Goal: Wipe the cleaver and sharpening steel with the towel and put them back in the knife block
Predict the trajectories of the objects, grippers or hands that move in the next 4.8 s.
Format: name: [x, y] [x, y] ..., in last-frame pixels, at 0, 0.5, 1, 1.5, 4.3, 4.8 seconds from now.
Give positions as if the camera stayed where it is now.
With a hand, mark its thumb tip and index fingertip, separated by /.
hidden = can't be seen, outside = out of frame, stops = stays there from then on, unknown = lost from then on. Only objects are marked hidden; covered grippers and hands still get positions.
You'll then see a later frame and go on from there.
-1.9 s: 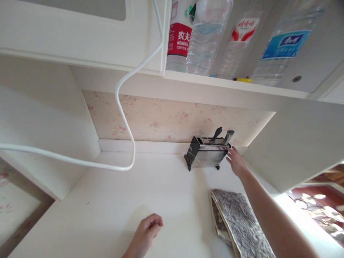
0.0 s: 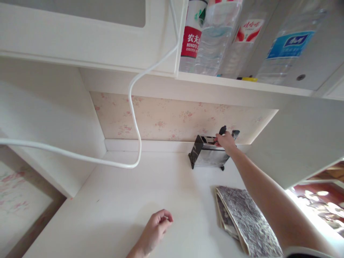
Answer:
black-handled sharpening steel: [222, 131] [227, 124] [236, 120] [247, 129] [106, 224] [90, 232]
steel cleaver: [235, 135] [235, 135] [235, 135] [235, 135] [209, 164] [128, 223]
left hand: [171, 223]/[172, 224] [172, 222]/[172, 223] [171, 222]/[172, 222] [174, 220]/[174, 221] [104, 238]/[102, 238] [86, 247]/[85, 247]
right hand: [215, 135]/[218, 133] [227, 120]/[230, 119] [239, 110]/[241, 110] [253, 130]/[259, 125] [211, 187]/[216, 170] outside

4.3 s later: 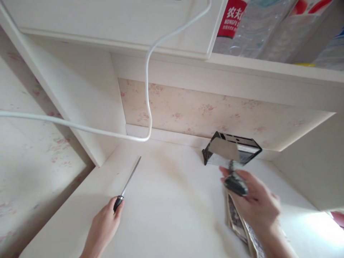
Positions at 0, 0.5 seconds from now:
black-handled sharpening steel: [124, 192] [112, 194]
steel cleaver: [228, 158] [143, 194]
left hand: [122, 202]/[120, 202] [109, 204]/[108, 204]
right hand: [227, 181]/[236, 165] [137, 229]/[128, 217]

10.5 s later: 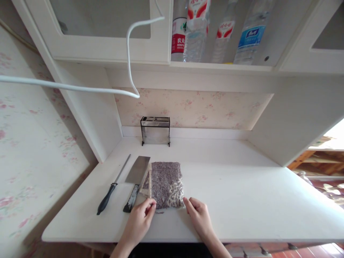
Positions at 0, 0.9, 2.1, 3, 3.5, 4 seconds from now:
black and steel knife block: [156, 131] [156, 131] [167, 128] [184, 128] stops
left hand: [156, 205]/[157, 208] [154, 203]/[156, 204] [154, 131]/[156, 121] [172, 132]/[173, 123] [135, 171]/[134, 174] [135, 188]/[131, 186]
right hand: [185, 198]/[191, 215] [185, 194]/[190, 211] [177, 127]/[178, 122] [195, 128]/[197, 123] [180, 169]/[177, 171] [181, 172]/[177, 171]

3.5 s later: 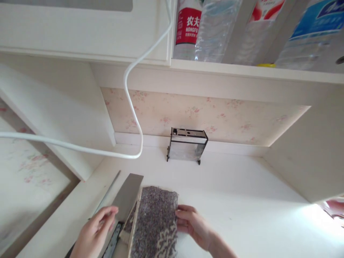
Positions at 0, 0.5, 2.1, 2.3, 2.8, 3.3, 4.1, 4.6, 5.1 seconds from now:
steel cleaver: [123, 208] [123, 208] [173, 190] [173, 194] [173, 211] [166, 214] [169, 190] [172, 207] [176, 219]
gray patterned towel: [154, 224] [165, 220] [179, 205] [184, 203] [205, 191] [227, 183] [210, 196] [199, 203] [215, 193]
left hand: [114, 214]/[116, 212] [114, 234]/[111, 225] [151, 240]/[159, 232] [151, 241]/[162, 228] [149, 241]/[162, 227] [146, 246]/[153, 237] [152, 224]/[158, 239] [154, 224]/[161, 232] [152, 227]/[160, 238]
right hand: [178, 211]/[173, 208] [178, 223]/[173, 212] [169, 209]/[169, 207] [175, 203]/[175, 201] [195, 186]/[196, 185] [221, 179]/[223, 174] unknown

